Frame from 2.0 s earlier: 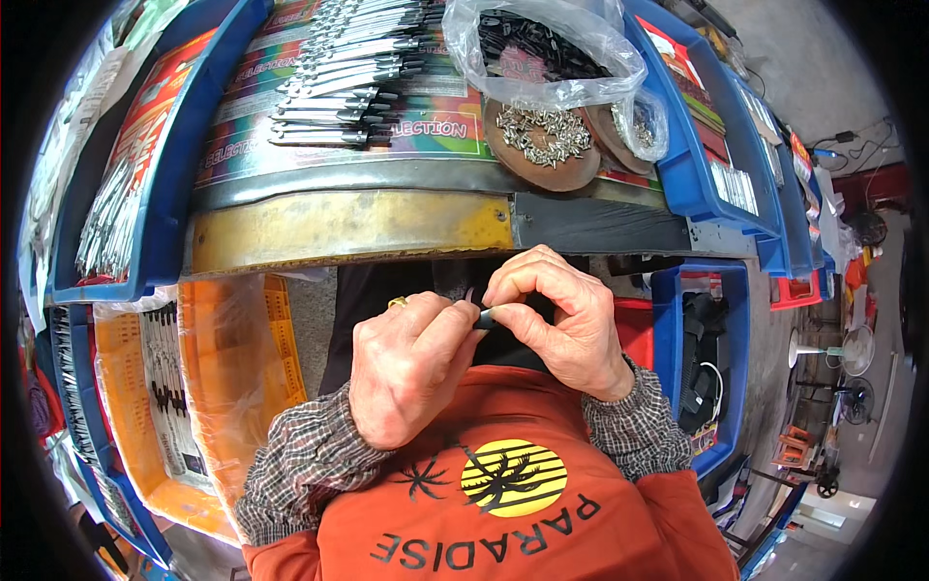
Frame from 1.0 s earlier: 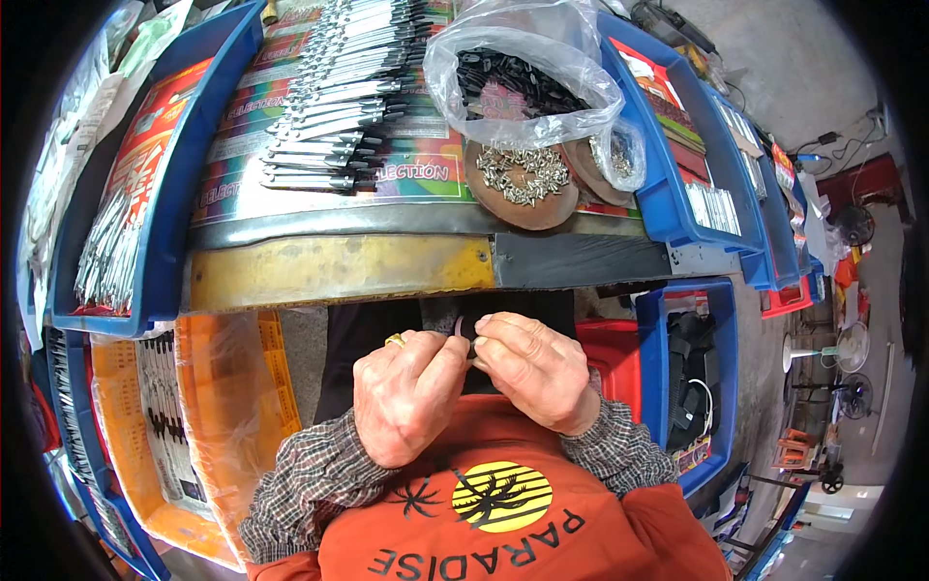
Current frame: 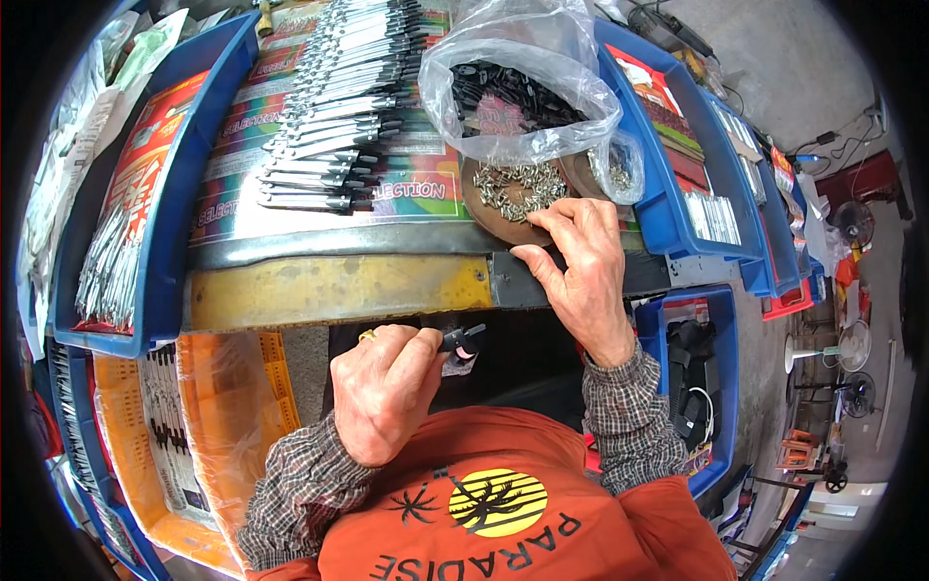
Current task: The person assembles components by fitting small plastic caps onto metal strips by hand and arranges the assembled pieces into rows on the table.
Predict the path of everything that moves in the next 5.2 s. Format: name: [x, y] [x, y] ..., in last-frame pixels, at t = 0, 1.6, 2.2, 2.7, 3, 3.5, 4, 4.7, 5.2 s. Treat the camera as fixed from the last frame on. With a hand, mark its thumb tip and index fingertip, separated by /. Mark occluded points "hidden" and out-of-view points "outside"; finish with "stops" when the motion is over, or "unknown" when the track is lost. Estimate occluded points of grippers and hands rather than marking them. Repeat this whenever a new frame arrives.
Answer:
metal strip assembly with black cap: [451, 341] [464, 361] [403, 282] [351, 130] [369, 120] [377, 115] hidden hidden hidden
left hand: [432, 355]/[437, 340] [446, 376]/[451, 358] [385, 300]/[392, 269] [328, 142]/[340, 124] [352, 127]/[364, 113] [361, 121]/[373, 108] [288, 206]/[303, 189] [122, 194]/[123, 192] [136, 194]/[132, 190]
right hand: [519, 249]/[537, 214] [478, 370]/[479, 358] [508, 308]/[514, 289] [509, 290]/[515, 279] [506, 292]/[512, 281] [502, 293]/[508, 282] [519, 285]/[520, 278] [522, 278]/[523, 271] [519, 277]/[518, 269]

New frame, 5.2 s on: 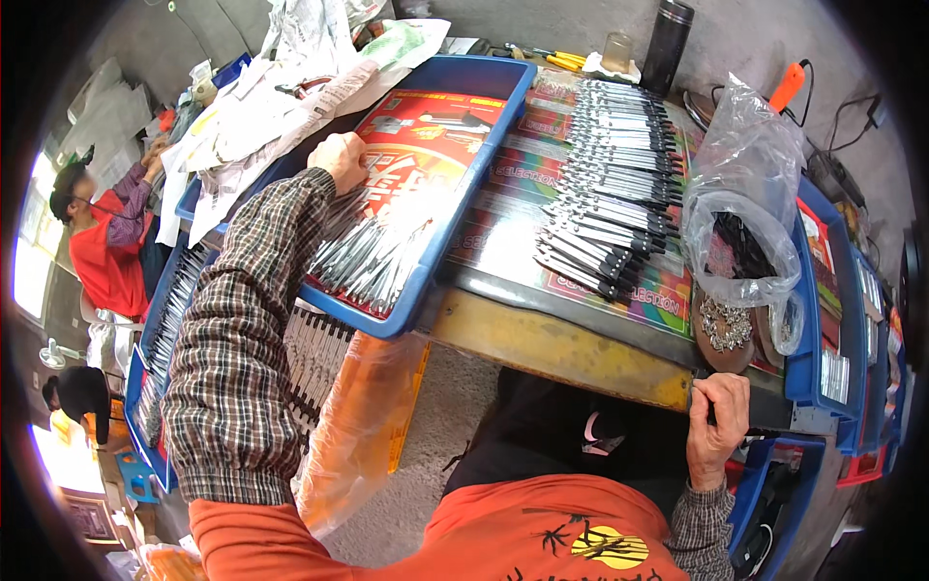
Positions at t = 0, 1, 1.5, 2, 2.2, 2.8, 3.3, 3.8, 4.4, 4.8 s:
tapered silver metal strip: hidden [347, 136] [371, 120] [483, 204] [540, 265] [654, 383] [677, 444] stops
flat silver metal strip: hidden hidden hidden [805, 352] [810, 346] [818, 400] [697, 451] [676, 453] [678, 448] [677, 444]
left hand: [360, 171]/[356, 165] [333, 145]/[337, 138] [354, 139]/[360, 132] [470, 229]/[483, 216] [529, 275]/[543, 262] [640, 397]/[653, 388] [670, 449]/[674, 438] stops
right hand: [696, 391]/[701, 385] [829, 377]/[833, 373] [809, 349]/[807, 334] [805, 352]/[810, 337] [806, 358]/[810, 351] [807, 400]/[813, 403] [682, 458]/[690, 439] [657, 463]/[678, 416] stops

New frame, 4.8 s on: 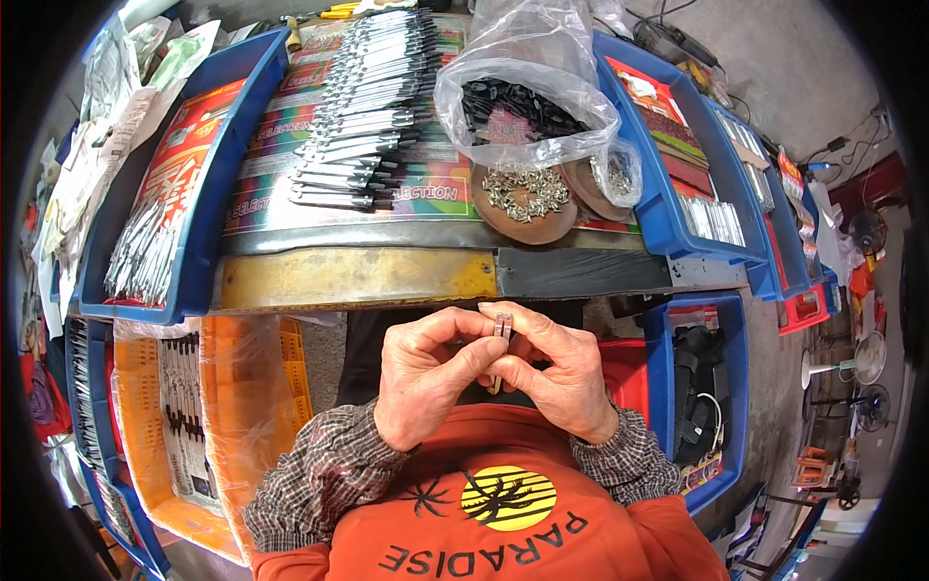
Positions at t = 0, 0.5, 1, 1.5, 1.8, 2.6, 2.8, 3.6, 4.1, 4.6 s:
tapered silver metal strip: [498, 340] [492, 378] [487, 320] [461, 299] [450, 295] [442, 307] [447, 318] [474, 351] [476, 371] [480, 378]
flat silver metal strip: [507, 338] [498, 379] [491, 323] [465, 302] [454, 300] [446, 311] [452, 321] [479, 352] [479, 372] [482, 379]
black plastic cap: hidden hidden hidden hidden hidden [522, 147] [526, 241] [515, 329] [504, 360] [503, 369]
left hand: [495, 343]/[502, 333] [494, 379]/[499, 370] [493, 330]/[493, 308] [446, 313]/[452, 297] [434, 310]/[438, 292] [437, 314]/[439, 300] [446, 324]/[449, 308] [475, 358]/[480, 340] [478, 373]/[489, 357] [476, 385]/[485, 365]
right hand: [487, 365]/[486, 303] [510, 365]/[508, 348] [507, 314]/[508, 299] [518, 136]/[516, 129] [489, 121]/[478, 105] [520, 160]/[521, 143] [526, 244]/[525, 227] [537, 323]/[524, 309] [522, 341]/[506, 338] [500, 381]/[495, 356]

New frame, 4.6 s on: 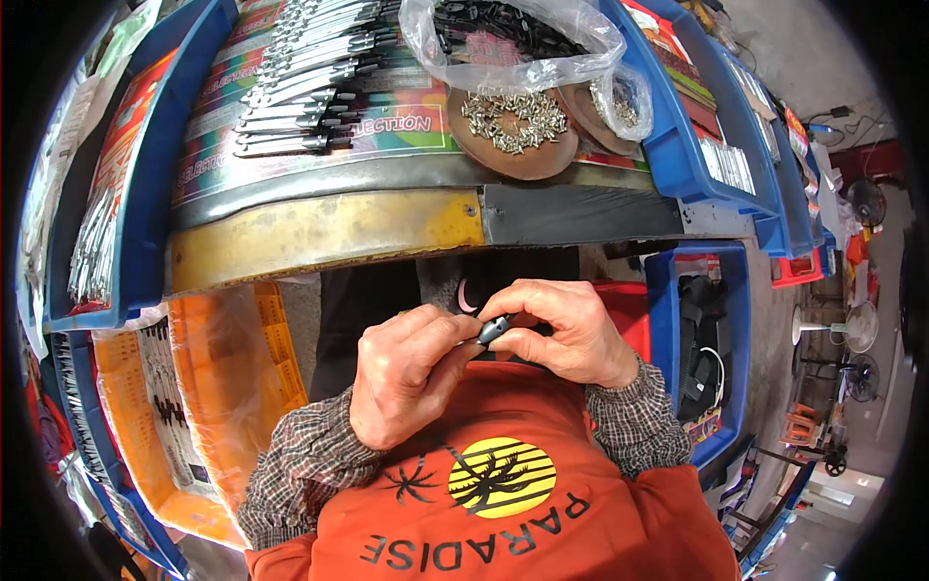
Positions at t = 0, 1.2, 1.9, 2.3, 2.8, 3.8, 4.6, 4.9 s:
black plastic cap: [493, 330] [486, 350] [488, 327] [461, 290] [447, 286] [454, 291] [466, 320] [474, 319]
left hand: [464, 349]/[472, 327] [462, 364]/[465, 348] [458, 342]/[464, 325] [438, 305]/[438, 291] [422, 300]/[423, 284] [429, 313]/[428, 293] [450, 330]/[453, 310] [457, 339]/[457, 319]
right hand: [491, 344]/[484, 315] [486, 358]/[483, 337] [494, 334]/[490, 306] [547, 193]/[554, 162] [518, 196]/[526, 153] [525, 183]/[535, 178] [473, 316]/[477, 301] [487, 311]/[494, 301]

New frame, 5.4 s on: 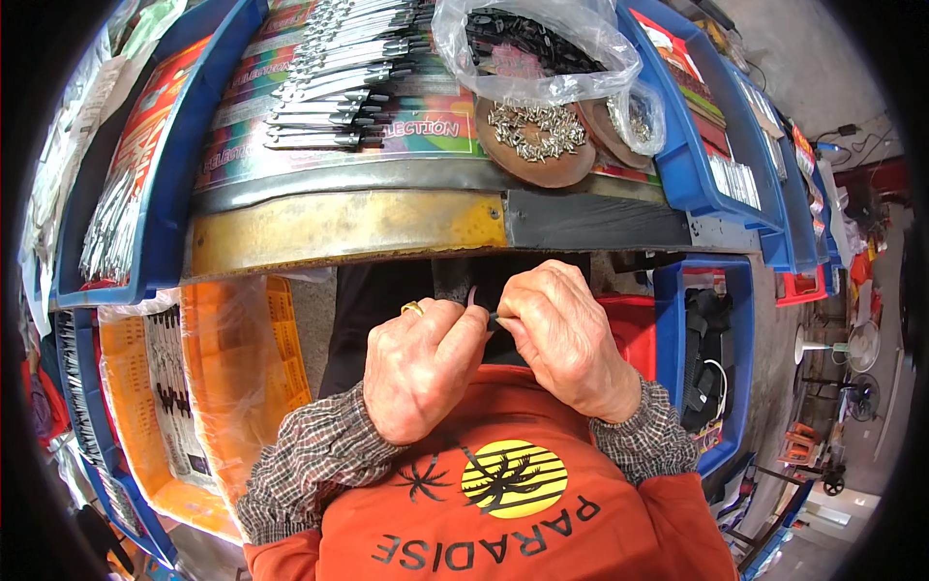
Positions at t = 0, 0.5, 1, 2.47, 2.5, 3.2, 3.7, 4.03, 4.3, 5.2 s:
black plastic cap: [492, 320] [486, 316] [500, 309] [471, 281] [470, 282] [473, 294] [481, 301] [481, 301] [481, 301] [495, 298]
left hand: [470, 336]/[478, 315] [460, 333]/[473, 310] [475, 324]/[488, 294] [444, 303]/[448, 282] [446, 303]/[449, 282] [450, 312]/[452, 294] [464, 323]/[463, 303] [464, 321]/[466, 300] [461, 322]/[468, 298] [465, 322]/[476, 300]
right hand: [507, 322]/[507, 307] [501, 338]/[498, 313] [502, 295]/[497, 304] [531, 189]/[540, 179] [531, 189]/[540, 179] [538, 216]/[545, 208] [498, 302]/[503, 289] [499, 309]/[503, 292] [498, 315]/[499, 297] [494, 304]/[510, 294]

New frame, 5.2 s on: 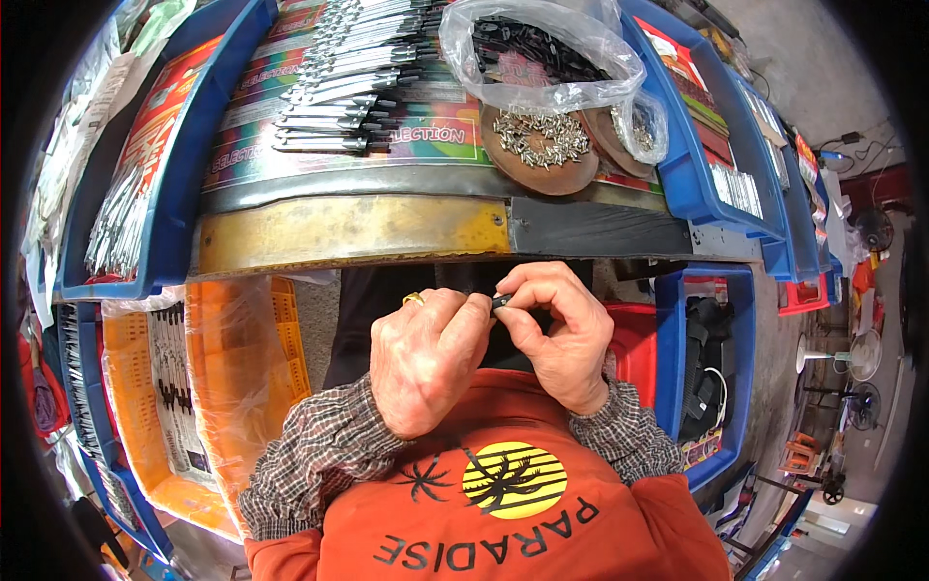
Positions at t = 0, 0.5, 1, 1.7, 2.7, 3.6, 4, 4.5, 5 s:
black plastic cap: [499, 302] [503, 303] [492, 308] [490, 309] [372, 147] [408, 75] hidden hidden hidden
left hand: [469, 325]/[480, 304] [471, 322]/[480, 302] [472, 325]/[480, 306] [468, 323]/[474, 305] [353, 156]/[355, 139] [379, 83]/[393, 67] [329, 128]/[337, 112] [133, 173]/[135, 168] [134, 178]/[138, 173]
right hand: [498, 308]/[514, 299] [498, 310]/[494, 285] [492, 307]/[495, 291] [495, 305]/[491, 296] [530, 264]/[523, 250] [530, 264]/[523, 253] [533, 258]/[525, 248] [549, 248]/[541, 243] [549, 247]/[542, 244]

